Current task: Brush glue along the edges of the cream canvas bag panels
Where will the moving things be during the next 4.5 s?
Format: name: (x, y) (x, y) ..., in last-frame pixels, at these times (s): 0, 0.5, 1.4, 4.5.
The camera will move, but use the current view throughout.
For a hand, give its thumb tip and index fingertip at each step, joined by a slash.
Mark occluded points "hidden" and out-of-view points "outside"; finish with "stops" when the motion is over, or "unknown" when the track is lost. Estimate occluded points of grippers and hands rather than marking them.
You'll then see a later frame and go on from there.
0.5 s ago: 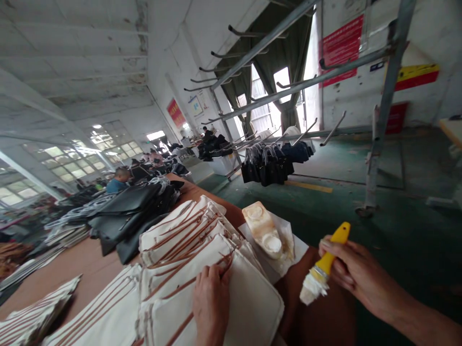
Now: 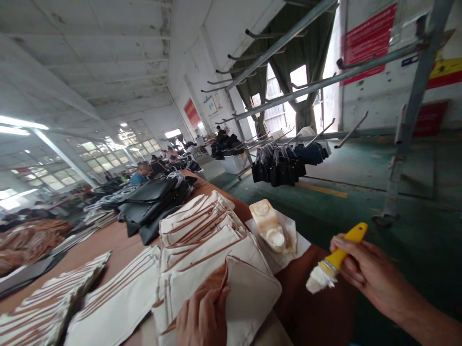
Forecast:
yellow-handled glue brush: (336, 259) (344, 263) (291, 238) (285, 225)
cream canvas panel with brown trim: (238, 303) (243, 301) (250, 298) (226, 303)
right hand: (336, 239)/(337, 255) (341, 241)/(341, 258) (293, 225)/(293, 233) (279, 228)/(277, 231)

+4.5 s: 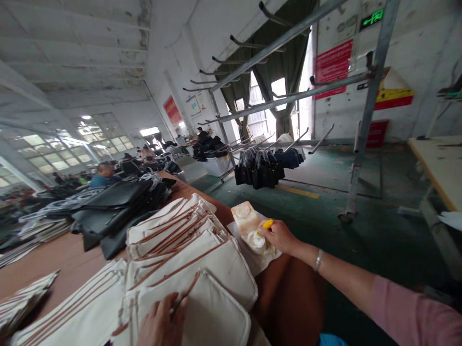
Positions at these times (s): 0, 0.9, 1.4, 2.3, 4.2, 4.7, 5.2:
yellow-handled glue brush: (265, 227) (265, 253) (254, 261) (249, 277) hidden (298, 255) (298, 253)
cream canvas panel with brown trim: (202, 317) outside outside outside outside (90, 321) (90, 321)
cream canvas panel with brown trim: (195, 272) (195, 272) (195, 272) (195, 272) (195, 272) (195, 272) (219, 290)
left hand: (182, 300)/(181, 296) (215, 306)/(219, 308) (225, 316)/(230, 317) (233, 341)/outside outside (187, 249)/(189, 248) (224, 249)/(224, 250)
right hand: (259, 230)/(257, 233) (264, 240)/(266, 248) (247, 255)/(249, 262) (246, 259)/(252, 268) unknown

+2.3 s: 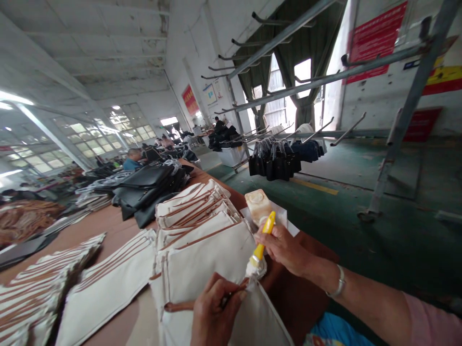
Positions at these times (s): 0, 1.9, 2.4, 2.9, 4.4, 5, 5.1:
yellow-handled glue brush: (261, 246) hidden (309, 237) (309, 234) (291, 232) (326, 206) (334, 202)
cream canvas panel with brown trim: (238, 319) (102, 306) (139, 262) stops
cream canvas panel with brown trim: (202, 264) (202, 264) (202, 264) (237, 251) (265, 290) (274, 276) (267, 278)
left hand: (245, 291)/(241, 297) (129, 293)/(126, 291) (208, 221)/(208, 221) (239, 225)/(239, 227) (266, 271)/(258, 283) (241, 238)/(230, 251) unknown

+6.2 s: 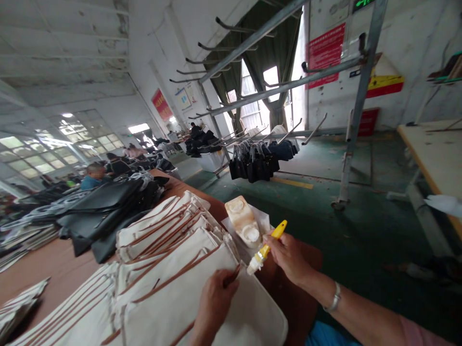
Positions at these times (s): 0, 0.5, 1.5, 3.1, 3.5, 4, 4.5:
yellow-handled glue brush: (266, 248) (262, 247) (257, 265) (272, 248) (290, 250) (263, 223) (262, 238)
cream canvas panel with brown trim: (245, 317) (250, 316) outside outside stops
cream canvas panel with brown trim: (170, 306) (170, 306) (170, 306) (170, 306) (208, 278) (222, 281) hidden
left hand: (235, 284)/(239, 284) (242, 294)/(247, 286) (249, 313)/(240, 325) (164, 271)/(165, 267) (215, 252)/(213, 256) (211, 270)/(212, 272) unknown
right hand: (265, 236)/(269, 247) (258, 236)/(261, 248) (253, 247)/(259, 257) (272, 237)/(280, 252) (289, 235)/(292, 247) (260, 224)/(259, 228) (260, 239)/(258, 242)

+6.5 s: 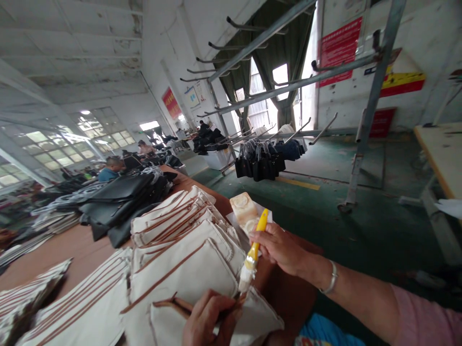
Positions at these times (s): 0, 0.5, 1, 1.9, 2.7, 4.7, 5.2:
yellow-handled glue brush: (254, 250) (292, 227) (321, 211) (234, 246) (249, 233) hidden hidden
cream canvas panel with brown trim: hidden (232, 313) (228, 315) (221, 319) (240, 324) outside outside
right hand: (252, 234)/(257, 243) (293, 211)/(295, 219) (324, 198)/(329, 208) (230, 236)/(235, 243) (241, 228)/(248, 237) unknown

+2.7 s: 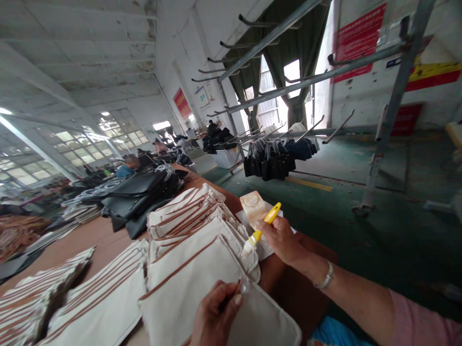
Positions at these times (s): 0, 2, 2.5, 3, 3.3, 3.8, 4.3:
yellow-handled glue brush: (261, 231) hidden hidden hidden (301, 243) (263, 234) (265, 242)
cream canvas panel with brown trim: (256, 317) (85, 336) (89, 337) (109, 300) stops
cream canvas panel with brown trim: (184, 286) (184, 286) (184, 286) (184, 286) (211, 277) (232, 291) (245, 300)
left hand: (243, 293)/(245, 299) (79, 310)/(76, 323) (83, 308)/(84, 313) (198, 265)/(200, 260) (207, 250)/(209, 251) (232, 267)/(235, 264) (242, 279)/(245, 275)

